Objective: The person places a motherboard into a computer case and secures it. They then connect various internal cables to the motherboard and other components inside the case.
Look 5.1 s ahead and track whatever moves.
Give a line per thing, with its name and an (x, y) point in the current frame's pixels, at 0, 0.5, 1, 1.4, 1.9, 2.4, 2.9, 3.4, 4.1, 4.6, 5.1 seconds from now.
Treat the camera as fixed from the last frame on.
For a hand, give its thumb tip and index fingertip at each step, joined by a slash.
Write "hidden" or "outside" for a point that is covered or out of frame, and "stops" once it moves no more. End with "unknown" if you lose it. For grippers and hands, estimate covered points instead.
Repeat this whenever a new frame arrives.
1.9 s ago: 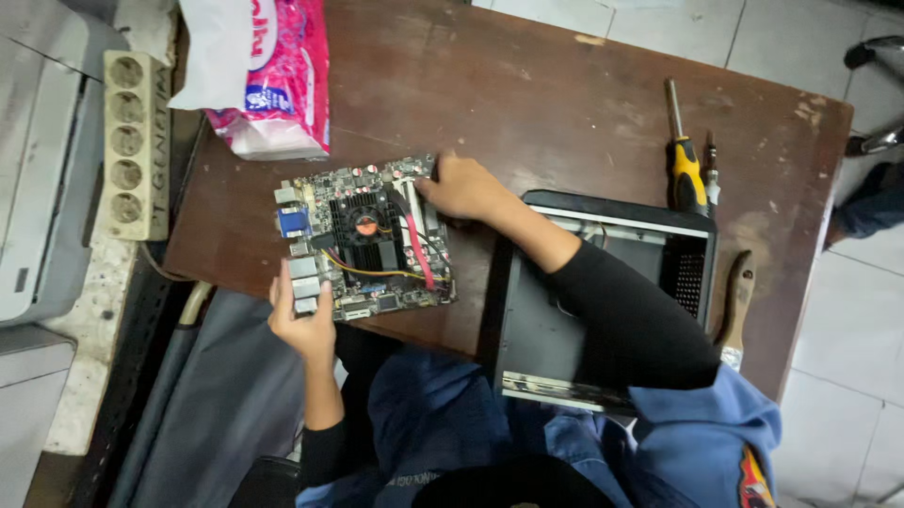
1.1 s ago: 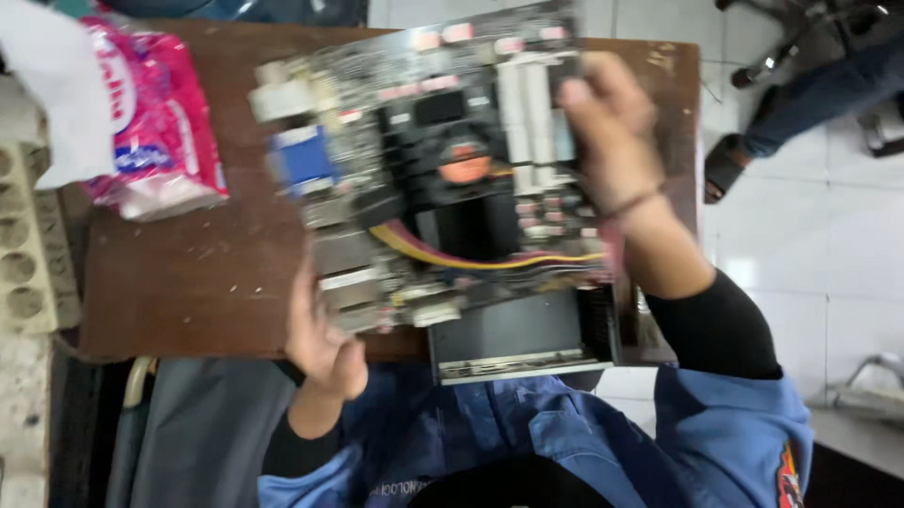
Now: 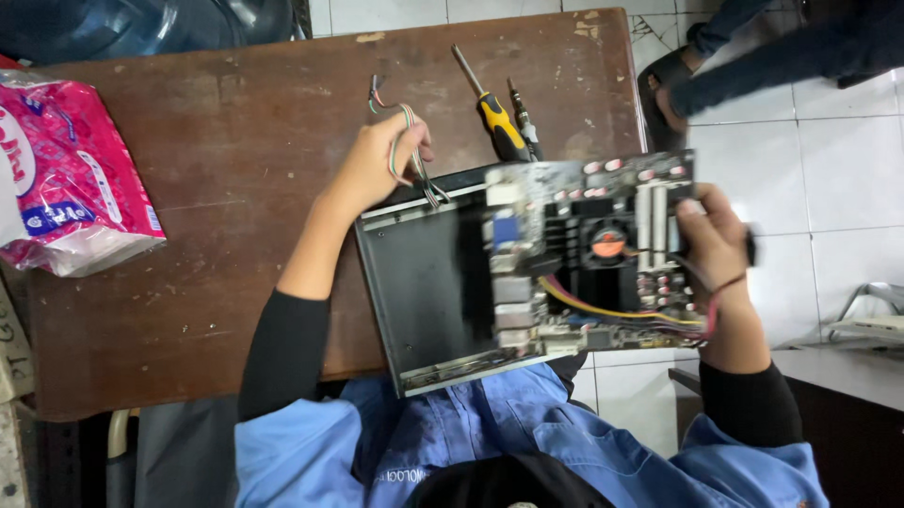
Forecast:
motherboard with heatsink and fan: (596, 254) (497, 278) (486, 278) (472, 279) (470, 280) (469, 279) (450, 283) (464, 280) (461, 284) (644, 229) (487, 245)
left hand: (421, 129)/(424, 146) (422, 122)/(430, 145) (422, 121)/(429, 144) (423, 123)/(429, 147) (425, 125)/(424, 149) (423, 125)/(423, 148) (422, 125)/(420, 148) (425, 125)/(422, 148) (423, 126)/(409, 146) (428, 138)/(437, 144) (406, 230)/(422, 174)
right hand: (682, 207)/(679, 199) (565, 219)/(557, 216) (557, 220)/(550, 215) (541, 217)/(530, 211) (528, 238)/(542, 220) (531, 240)/(538, 221) (483, 372)/(442, 262) (488, 337)/(435, 266) (490, 348)/(437, 274) (657, 319)/(673, 207) (545, 275)/(476, 307)

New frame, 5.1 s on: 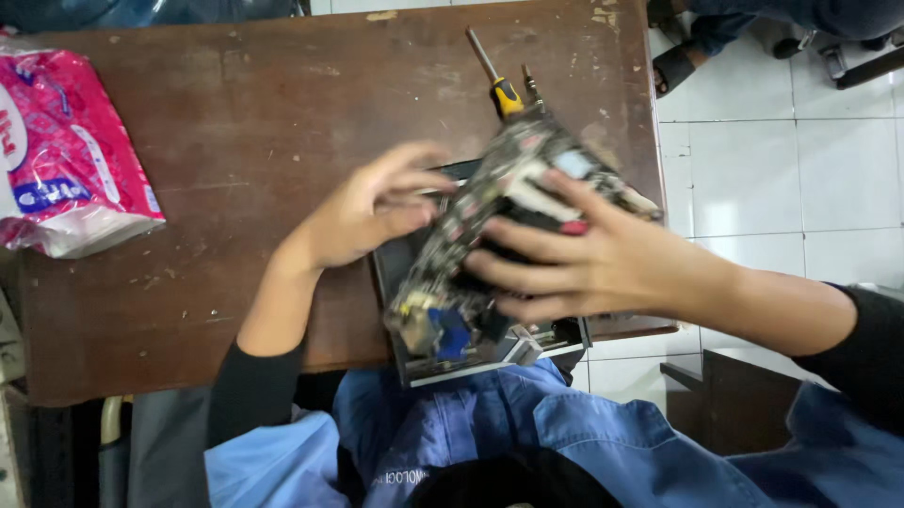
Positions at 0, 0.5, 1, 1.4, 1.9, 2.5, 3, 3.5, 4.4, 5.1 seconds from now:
motherboard with heatsink and fan: (508, 233) (479, 252) (485, 266) (490, 268) (528, 241) (567, 229) (542, 231) (524, 246) (509, 280) (478, 284)
left hand: (428, 214)/(443, 157) (426, 259)/(424, 261) (426, 268)/(419, 257) (424, 258)/(427, 245) (373, 253)/(372, 214) (487, 159)/(531, 161) (499, 164)/(499, 160) (483, 131)/(463, 127) (467, 123)/(453, 139) (468, 121)/(456, 134)
right hand: (566, 266)/(497, 297) (634, 276)/(619, 226) (537, 314)/(550, 213) (506, 312)/(523, 203) (539, 272)/(568, 176) (574, 264)/(621, 165) (549, 268)/(593, 173) (530, 281)/(559, 180) (508, 308)/(524, 220) (481, 317)/(482, 239)

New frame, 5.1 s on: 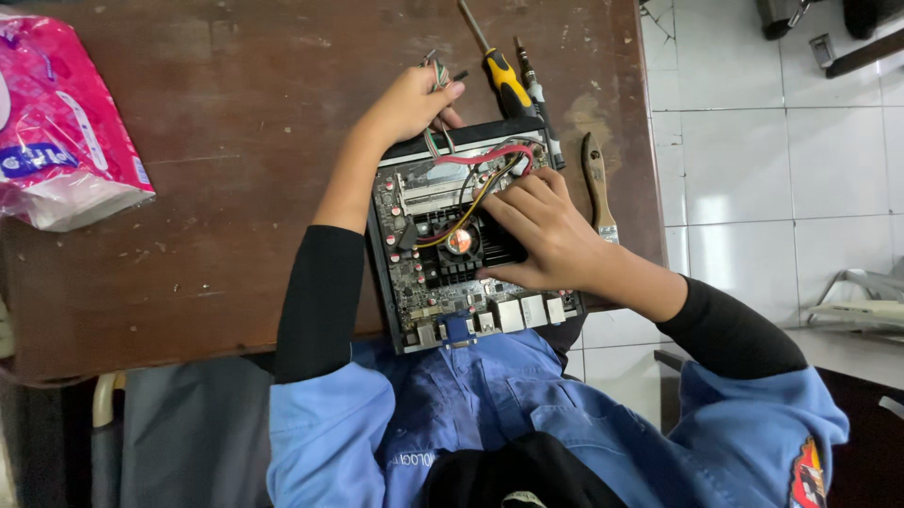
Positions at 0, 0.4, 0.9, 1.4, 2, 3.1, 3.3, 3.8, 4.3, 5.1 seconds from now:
bundle of multicolored front-panel wires: (439, 85) (437, 82) (437, 80) (439, 82) (446, 81) (448, 78) (443, 71) (441, 74) (516, 94) (516, 94)
left hand: (461, 88)/(450, 102) (461, 83)/(449, 101) (461, 85)/(447, 101) (463, 83)/(451, 98) (463, 84)/(443, 99) (458, 72)/(435, 96) (452, 70)/(432, 96) (446, 70)/(434, 94) (474, 323)/(452, 278) (460, 342)/(463, 311)
right hand: (477, 276)/(477, 197) (477, 279)/(475, 196) (463, 268)/(461, 203) (470, 268)/(444, 214) (485, 271)/(459, 220) (473, 273)/(448, 227) (475, 276)/(456, 217) (477, 281)/(465, 220) (546, 320)/(521, 283) (557, 322)/(533, 290)

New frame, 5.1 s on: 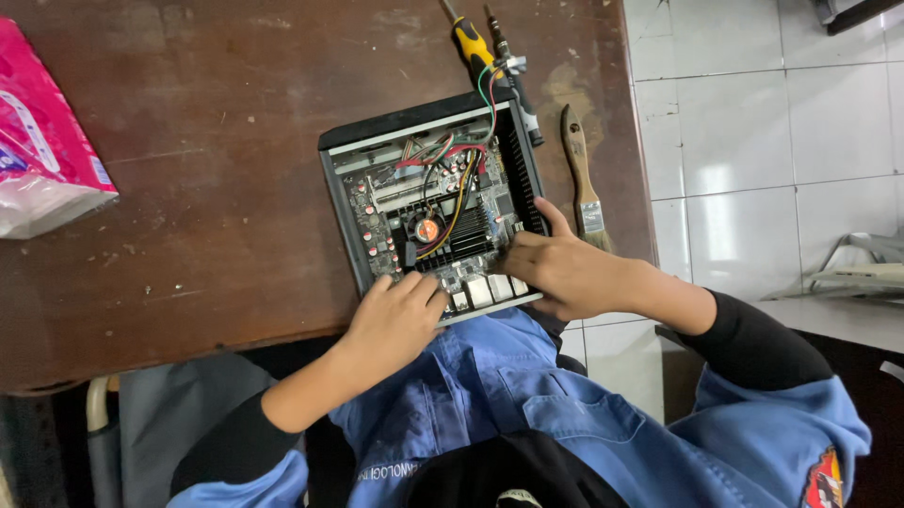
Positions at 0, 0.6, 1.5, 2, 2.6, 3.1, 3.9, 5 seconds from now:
motherboard with heatsink and fan: (438, 229) (437, 230) (436, 226) (435, 192) (433, 182) (438, 174) (427, 161) (436, 175)
black open computer case: (438, 212) (435, 209) (436, 201) (443, 186) (440, 184) (442, 174) (430, 163) (444, 166)
left hand: (439, 328)/(438, 297) (437, 334)/(428, 298) (482, 311)/(475, 273) (494, 246)/(464, 236) (492, 239)/(463, 225) (470, 258)/(448, 211) (449, 245)/(433, 213) (427, 294)/(422, 212)
right hand: (535, 304)/(509, 271) (524, 306)/(506, 271) (534, 301)/(510, 270) (539, 250)/(502, 230) (520, 255)/(493, 230) (519, 239)/(528, 216) (488, 244)/(503, 211) (497, 266)/(509, 217)

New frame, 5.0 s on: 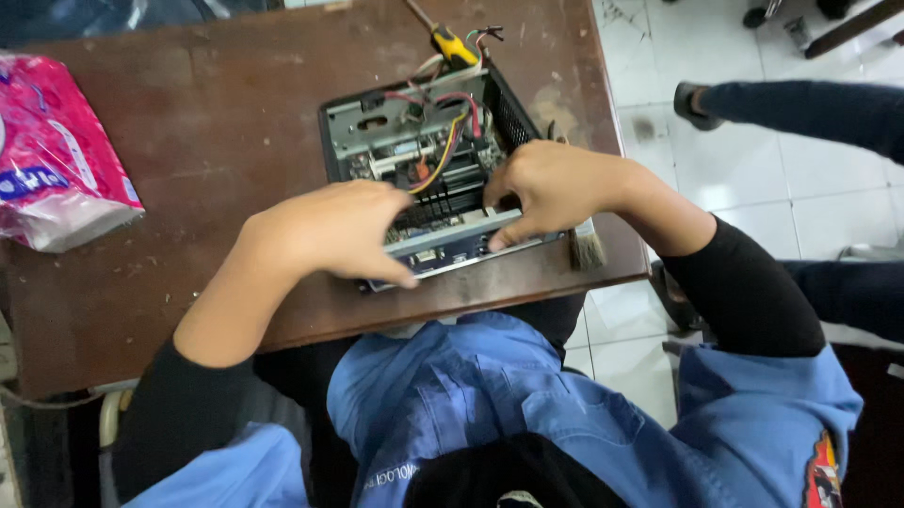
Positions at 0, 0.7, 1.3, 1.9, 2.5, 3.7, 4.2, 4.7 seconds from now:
motherboard with heatsink and fan: (431, 183) (419, 163) (416, 142) (416, 145) (429, 164) (440, 146) (434, 146) (417, 149)
black open computer case: (438, 176) (439, 163) (435, 150) (428, 160) (422, 167) (432, 157) stops
left hand: (425, 286)/(420, 218) (359, 223)/(368, 212) (377, 193)/(372, 193) (383, 195)/(373, 179) (409, 210)/(391, 213) (464, 194)/(423, 195) (434, 182)/(378, 202) (383, 194)/(351, 193)
right hand: (487, 261)/(497, 220) (478, 191)/(490, 190) (470, 170)/(483, 168) (451, 181)/(488, 169) (475, 177)/(507, 189) (484, 167)/(501, 172) (472, 169)/(519, 168) (462, 174)/(513, 164)

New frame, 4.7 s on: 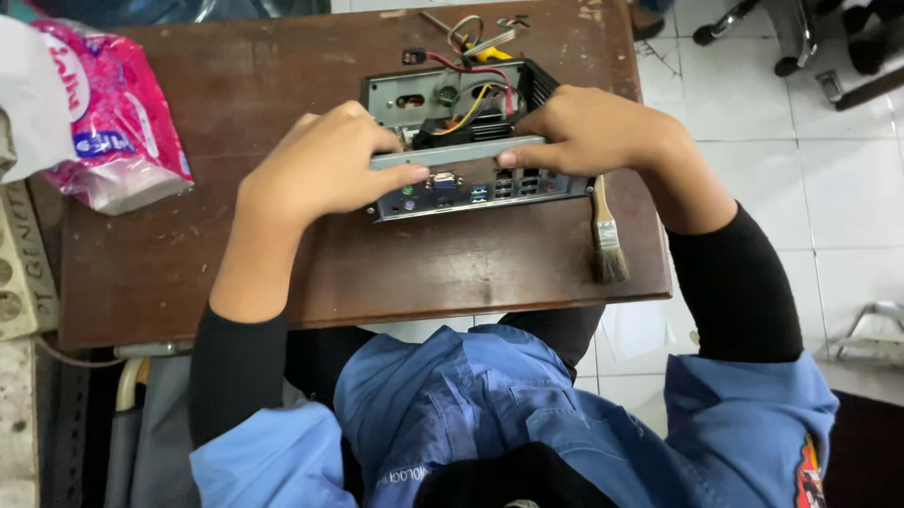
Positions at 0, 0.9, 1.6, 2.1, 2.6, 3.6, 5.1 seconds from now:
motherboard with heatsink and fan: (463, 134) (425, 144) (443, 208) (441, 207) (450, 209) (446, 210) (451, 248)
black open computer case: (470, 141) (462, 142) (451, 192) (449, 190) (452, 193) (450, 194) (449, 234)
left hand: (428, 171)/(395, 171) (427, 172)/(416, 173) (419, 296)/(410, 263) (401, 295)/(398, 268) (403, 298)/(399, 272) (485, 293)/(473, 260) (404, 318)/(417, 303)
right hand: (503, 161)/(551, 158) (427, 175)/(468, 170) (524, 290)/(520, 250) (518, 286)/(499, 241) (521, 279)/(499, 252) (525, 283)/(502, 257) (524, 311)/(508, 278)

